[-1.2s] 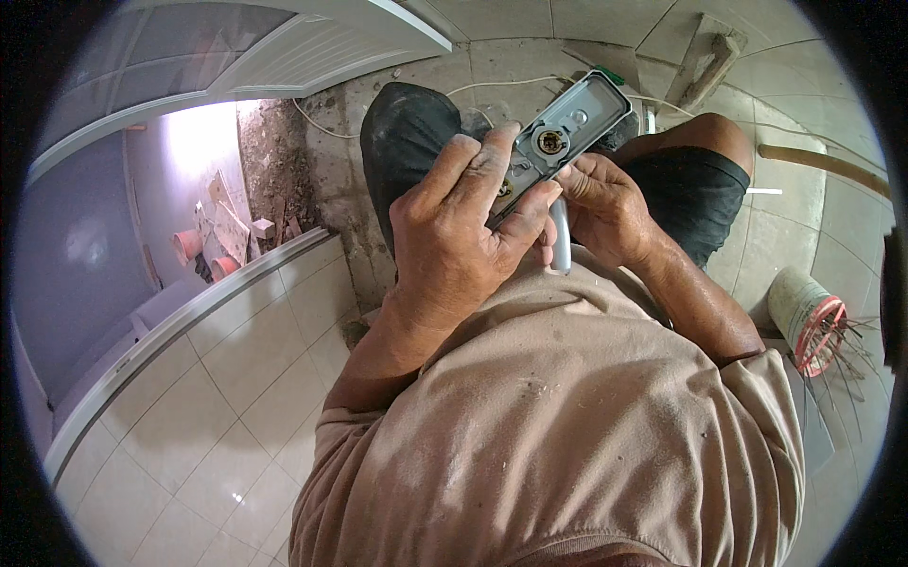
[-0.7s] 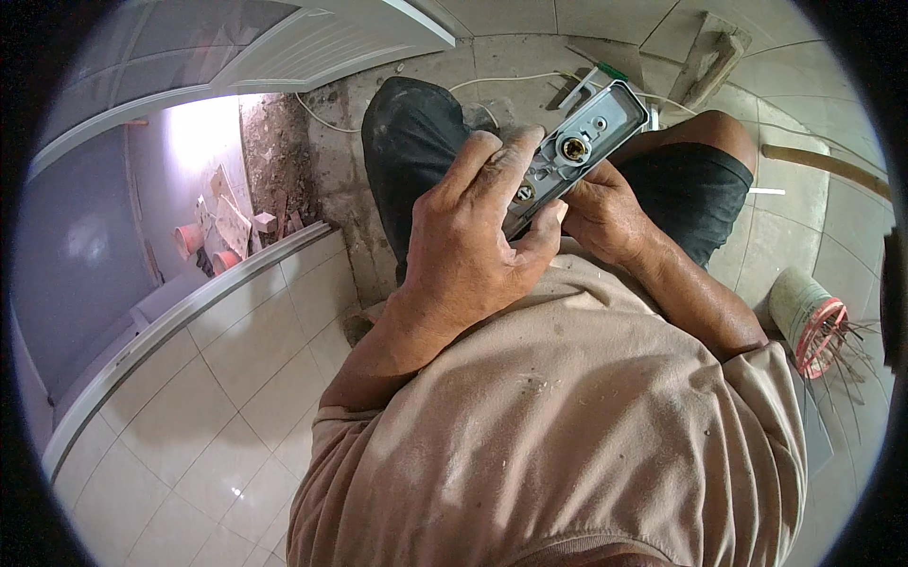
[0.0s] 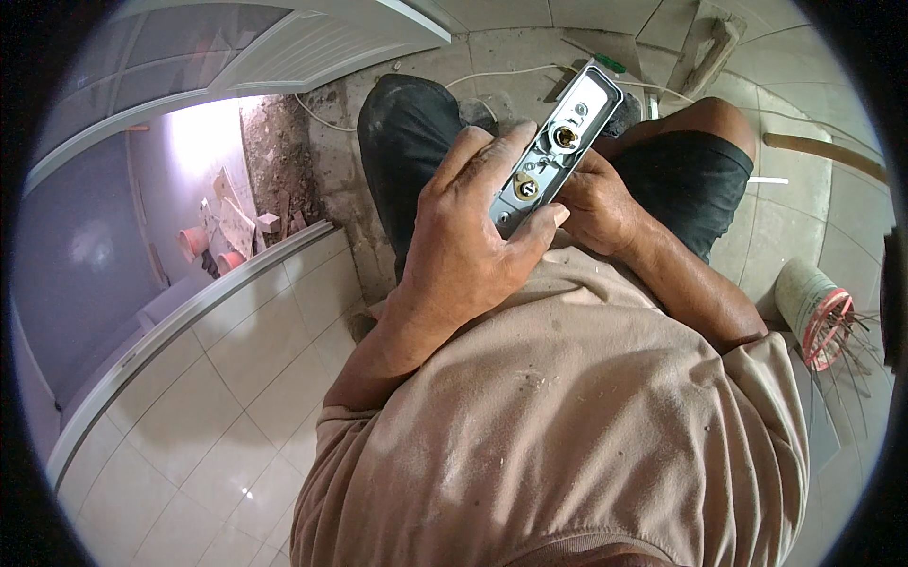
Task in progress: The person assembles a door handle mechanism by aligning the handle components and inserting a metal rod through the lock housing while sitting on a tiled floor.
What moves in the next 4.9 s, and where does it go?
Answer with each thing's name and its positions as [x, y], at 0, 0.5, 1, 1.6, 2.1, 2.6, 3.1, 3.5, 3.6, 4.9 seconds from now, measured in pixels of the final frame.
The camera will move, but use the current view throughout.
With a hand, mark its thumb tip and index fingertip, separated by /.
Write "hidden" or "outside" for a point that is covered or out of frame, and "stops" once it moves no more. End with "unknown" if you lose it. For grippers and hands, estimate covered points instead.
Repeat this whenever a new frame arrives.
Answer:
silver lever door handle with backplate: [555, 152] [557, 154] [549, 150] [548, 148] [552, 156] [550, 150] [545, 146] [506, 123] [485, 126] [448, 150]
left hand: [553, 212]/[527, 128] [557, 213]/[535, 131] [552, 210]/[525, 129] [546, 208]/[524, 127] [537, 215]/[530, 130] [535, 213]/[530, 126] [535, 205]/[519, 119] [503, 163]/[501, 129] [467, 148]/[495, 137] [426, 132]/[469, 143]
right hand: [535, 168]/[507, 159] [537, 166]/[512, 160] [534, 164]/[507, 157] [536, 161]/[509, 154] [542, 164]/[514, 157] [548, 155]/[525, 178] [540, 147]/[512, 147] [534, 140]/[512, 136] [512, 161]/[511, 147] [531, 197]/[529, 160]

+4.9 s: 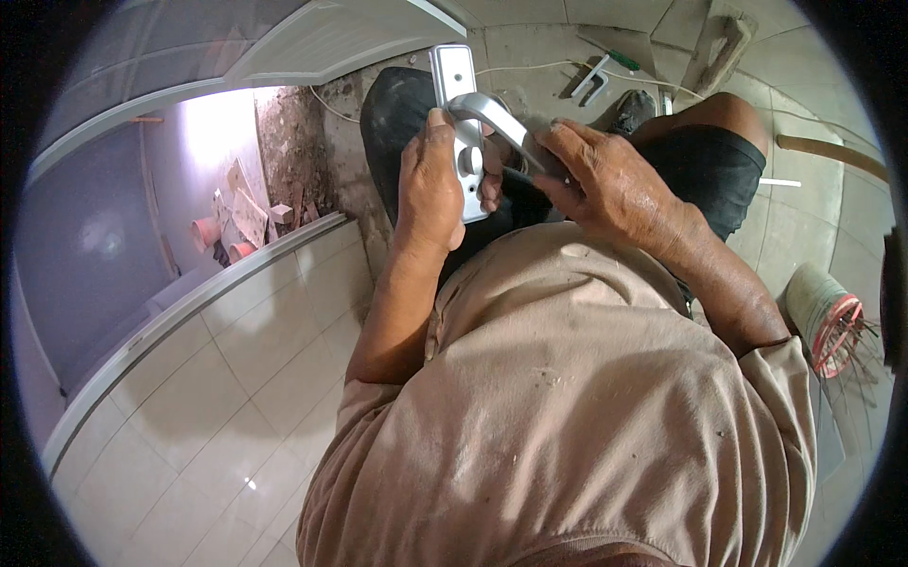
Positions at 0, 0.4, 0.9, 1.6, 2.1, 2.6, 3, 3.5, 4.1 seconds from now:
silver lever door handle with backplate: [463, 135] [465, 144] [478, 139] [487, 122] [512, 120] [519, 119] [530, 116] [546, 114] [570, 99]
left hand: [441, 116]/[484, 129] [438, 117]/[486, 136] [451, 112]/[492, 126] [459, 106]/[502, 108] [495, 116]/[522, 114] [504, 116]/[528, 113] [533, 135]/[531, 107] [565, 172]/[530, 103] [588, 157]/[557, 104]
right hand: [545, 184]/[543, 146] [548, 178]/[541, 140] [549, 180]/[548, 147] [551, 141]/[538, 148] [528, 150]/[534, 137] [531, 142]/[533, 141] [536, 144]/[532, 141] [553, 141]/[531, 130] [574, 168]/[558, 130]

